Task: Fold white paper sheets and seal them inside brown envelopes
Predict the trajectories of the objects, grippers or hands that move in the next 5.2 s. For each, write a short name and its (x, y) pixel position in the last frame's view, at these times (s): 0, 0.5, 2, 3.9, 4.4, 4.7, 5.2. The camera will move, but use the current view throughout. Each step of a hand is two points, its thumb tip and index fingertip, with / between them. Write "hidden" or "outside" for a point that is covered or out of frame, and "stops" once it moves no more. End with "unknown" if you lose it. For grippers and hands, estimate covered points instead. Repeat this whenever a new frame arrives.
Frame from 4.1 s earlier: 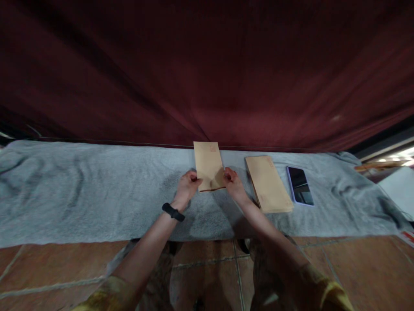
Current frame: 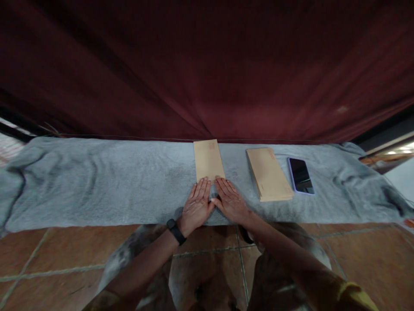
brown paper envelope: (209, 161) (209, 162) (207, 162) (224, 146) (214, 165) stops
left hand: (212, 200)/(211, 184) (211, 202)/(201, 186) (215, 201)/(211, 184) (213, 174)/(214, 175) (211, 185)/(206, 184) (206, 186)/(202, 179) (206, 188)/(211, 181)
right hand: (212, 200)/(214, 182) (214, 199)/(220, 182) (213, 200)/(212, 183) (229, 174)/(227, 179) (217, 191)/(211, 199) (214, 202)/(212, 187) (216, 206)/(219, 188)

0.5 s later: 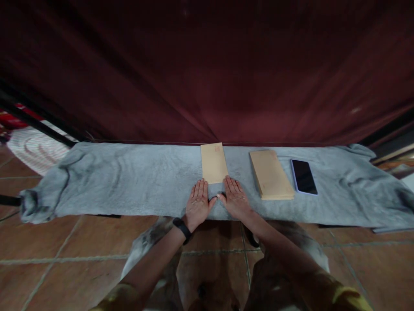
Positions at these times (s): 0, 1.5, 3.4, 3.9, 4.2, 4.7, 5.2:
brown paper envelope: (214, 162) (212, 162) (226, 147) (218, 164) stops
left hand: (215, 198)/(207, 183) (219, 198)/(215, 182) (216, 172)/(218, 174) (215, 182)/(211, 182) (211, 184)/(207, 178) (211, 185)/(216, 180) (221, 198)/(224, 183)
right hand: (218, 195)/(224, 180) (217, 196)/(217, 182) (231, 172)/(229, 177) (220, 188)/(215, 195) (217, 197)/(216, 185) (220, 202)/(223, 186) (224, 201)/(227, 184)

